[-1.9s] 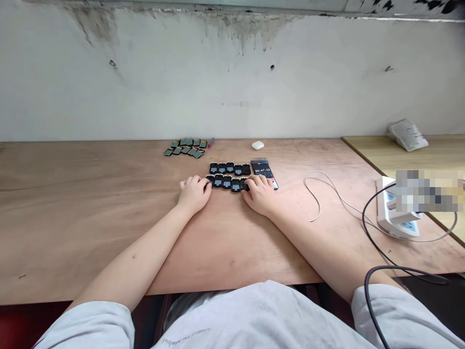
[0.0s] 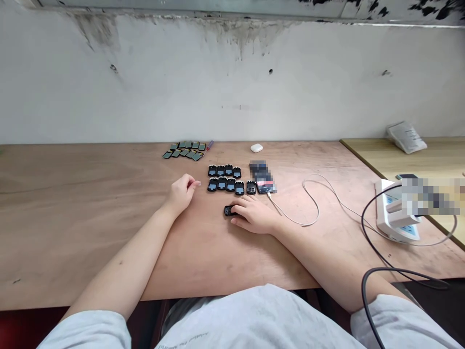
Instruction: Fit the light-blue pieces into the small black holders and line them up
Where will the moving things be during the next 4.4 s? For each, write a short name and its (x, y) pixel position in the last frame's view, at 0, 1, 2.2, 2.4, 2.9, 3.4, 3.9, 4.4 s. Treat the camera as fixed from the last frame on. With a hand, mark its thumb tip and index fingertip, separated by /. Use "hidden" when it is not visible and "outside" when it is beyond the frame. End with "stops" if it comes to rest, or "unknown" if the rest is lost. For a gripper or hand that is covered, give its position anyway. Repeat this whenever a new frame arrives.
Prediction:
small black holder: (230, 210) (236, 208) (230, 209) (231, 209) (202, 169) (207, 169) (213, 171) (213, 171)
small black holder: (251, 188) (251, 188) (251, 188) (251, 188) (251, 188) (251, 188) (251, 189) (238, 210)
small black holder: (212, 171) (212, 171) (212, 171) (212, 171) (212, 171) (215, 171) (222, 171) (222, 171)
light-blue piece: hidden (234, 207) (231, 210) (231, 211) (224, 196) (218, 184) (213, 173) (213, 173)
left hand: (198, 182)/(194, 186) (230, 212)/(235, 211) (228, 215)/(233, 210) (229, 213)/(234, 210) (201, 174)/(203, 173) (204, 175)/(209, 170) (192, 181)/(197, 172) (187, 183)/(189, 183)
right hand: (233, 221)/(232, 215) (238, 213)/(237, 211) (239, 211)/(236, 211) (239, 211)/(235, 209) (242, 206)/(237, 205) (241, 205)/(238, 207) (245, 195)/(247, 191) (234, 216)/(234, 217)

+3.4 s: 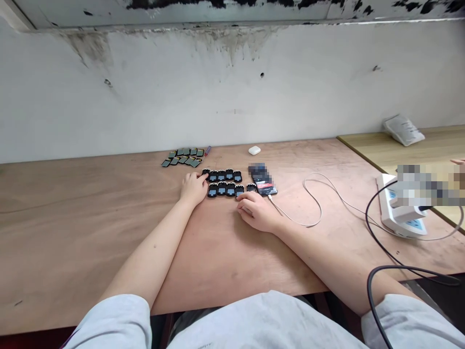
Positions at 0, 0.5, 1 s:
small black holder: (251, 189) (251, 192) (239, 215)
light-blue piece: (218, 190) (212, 179) (212, 179)
left hand: (204, 182)/(208, 175) (192, 188)/(196, 179) (186, 191)/(189, 190)
right hand: (243, 210)/(239, 211) (246, 199)/(247, 195) (236, 221)/(236, 222)

